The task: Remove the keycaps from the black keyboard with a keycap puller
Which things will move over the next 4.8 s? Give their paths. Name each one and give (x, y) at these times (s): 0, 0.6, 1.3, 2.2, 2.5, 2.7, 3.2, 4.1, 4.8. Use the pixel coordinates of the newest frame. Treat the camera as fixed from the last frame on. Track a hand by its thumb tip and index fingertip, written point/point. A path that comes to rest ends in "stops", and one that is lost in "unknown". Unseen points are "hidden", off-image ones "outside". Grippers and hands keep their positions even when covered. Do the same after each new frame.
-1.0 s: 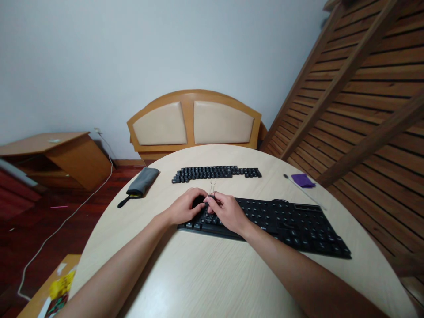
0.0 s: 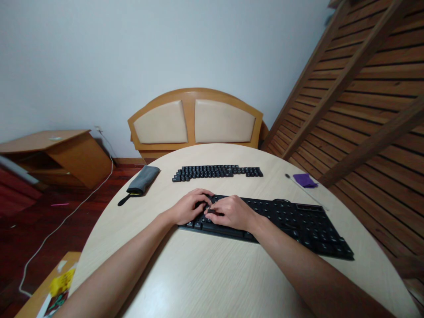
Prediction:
wire keycap puller with black handle: (209, 207) (220, 191) (221, 188) (221, 189) (220, 189) (220, 189) (221, 189) (220, 190) (217, 199)
black keycap: hidden (211, 207) (212, 204) (194, 177) stops
left hand: (203, 205)/(212, 208) (209, 206)/(211, 206) (211, 207)/(212, 199) (195, 180)/(196, 176) (191, 179)/(192, 176) (191, 180)/(193, 177) (192, 181)/(193, 178) (200, 191)/(202, 190) (207, 206)/(212, 203)
right hand: (207, 215)/(211, 219) (214, 193)/(212, 202) (215, 189)/(214, 197) (215, 190)/(214, 197) (214, 190)/(214, 197) (214, 191)/(214, 197) (214, 191)/(213, 197) (214, 191)/(213, 196) (212, 203)/(212, 210)

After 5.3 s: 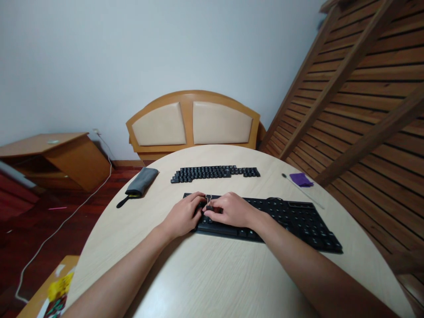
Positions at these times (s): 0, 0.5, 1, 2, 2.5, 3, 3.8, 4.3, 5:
wire keycap puller with black handle: (209, 205) (214, 199) (218, 193) (229, 192) (226, 199) stops
black keycap: hidden hidden hidden hidden hidden hidden (218, 213) (218, 210) (195, 178)
left hand: (202, 207)/(208, 204) (201, 206)/(207, 204) (209, 212)/(208, 202) (208, 213)/(207, 202) (214, 214)/(215, 205) (213, 214)/(215, 210) (214, 215)/(220, 211) (213, 213)/(217, 209) (195, 180)/(196, 178)
right hand: (206, 212)/(212, 219) (208, 202)/(210, 215) (212, 194)/(211, 206) (223, 192)/(221, 200) (218, 201)/(219, 211) (219, 198)/(218, 206) stops

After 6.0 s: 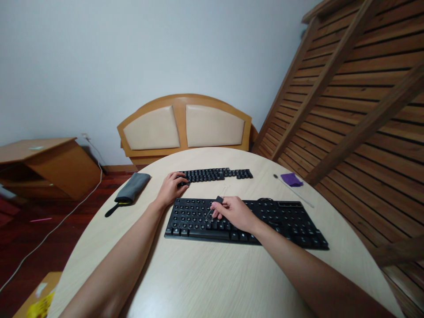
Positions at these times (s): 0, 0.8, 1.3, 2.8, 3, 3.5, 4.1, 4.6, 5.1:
wire keycap puller with black handle: (219, 201) (218, 203) (215, 210) (214, 205) (214, 205) (211, 213) (217, 198) (225, 189) (224, 191)
black keycap: hidden hidden hidden hidden hidden hidden (210, 219) (214, 203) (215, 205)
left hand: (187, 186)/(188, 183) (202, 198)/(204, 197) (200, 237)/(206, 216) (200, 240)/(205, 217) (200, 240)/(206, 216) (200, 239)/(205, 215) (203, 237)/(206, 215) (214, 203)/(212, 202) (214, 208)/(215, 203)
right hand: (212, 203)/(211, 211) (211, 206)/(211, 217) (207, 215)/(211, 222) (209, 208)/(211, 222) (209, 207)/(212, 221) (205, 221)/(210, 227) (212, 200)/(210, 212) (220, 189)/(216, 197) (218, 190)/(214, 196)

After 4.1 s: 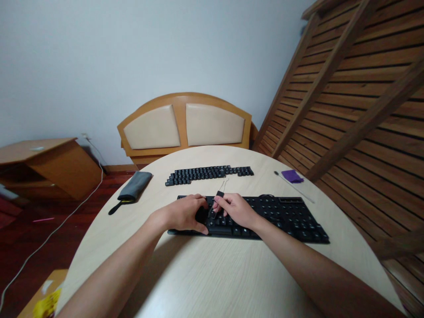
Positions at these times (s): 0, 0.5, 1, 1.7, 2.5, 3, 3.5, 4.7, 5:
wire keycap puller with black handle: (219, 195) (227, 186) (226, 187) (226, 188) (225, 189) (225, 190) (224, 189) (222, 189) (219, 194)
black keycap: (213, 216) (216, 200) (217, 201) (218, 204) (194, 180) stops
left hand: (206, 233)/(208, 211) (216, 200)/(214, 199) (216, 204)/(217, 200) (218, 207)/(220, 204) (194, 181)/(194, 179) (192, 184)/(192, 181) (192, 184)/(192, 181) (203, 176)/(204, 175) (210, 202)/(215, 196)
right hand: (214, 196)/(212, 208) (222, 185)/(217, 194) (220, 187)/(216, 193) (219, 188)/(216, 195) (218, 190)/(217, 198) (218, 190)/(217, 200) (218, 190)/(217, 199) (216, 190)/(218, 204) (214, 195)/(217, 207)

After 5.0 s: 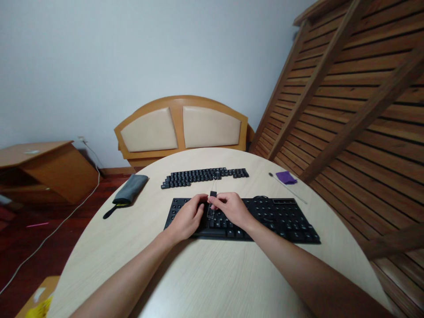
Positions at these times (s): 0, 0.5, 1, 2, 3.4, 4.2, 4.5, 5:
wire keycap puller with black handle: (213, 196) (207, 204) (206, 206) (207, 208) (201, 201) (190, 200) (189, 206) (189, 206)
black keycap: hidden hidden hidden hidden (208, 215) (204, 204) (202, 191) (195, 182)
left hand: (205, 204)/(210, 199) (206, 206)/(208, 209) (207, 210)/(204, 213) (208, 211)/(203, 216) (205, 203)/(198, 207) (194, 202)/(190, 207) (191, 209)/(191, 210) (191, 209)/(192, 209)
right hand: (209, 197)/(212, 209) (203, 209)/(212, 219) (216, 190)/(210, 207) (218, 224)/(211, 220) (209, 218)/(206, 215) (204, 208)/(200, 203) (203, 195)/(200, 192) (197, 184)/(195, 183)

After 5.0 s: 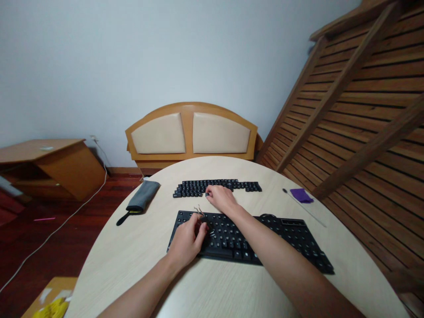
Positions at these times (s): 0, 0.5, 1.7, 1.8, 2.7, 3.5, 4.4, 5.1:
black keyboard: (246, 238) (246, 238) (246, 238) (246, 238) (240, 239) stops
wire keycap puller with black handle: (203, 220) (203, 219) (203, 219) (203, 218) (209, 227) (209, 237) (210, 232) (212, 235)
left hand: (206, 224)/(206, 224) (205, 224)/(206, 224) (205, 224)/(205, 224) (204, 224)/(205, 224) (209, 231)/(209, 236) (209, 242)/(207, 248) (210, 236)/(206, 245) (211, 241)/(207, 248)
right hand: (209, 196)/(207, 194) (207, 195)/(205, 193) (209, 198)/(205, 190) (213, 204)/(209, 198) (234, 225)/(223, 218) (231, 227)/(220, 222) (226, 249)/(220, 241) (222, 250)/(219, 244)

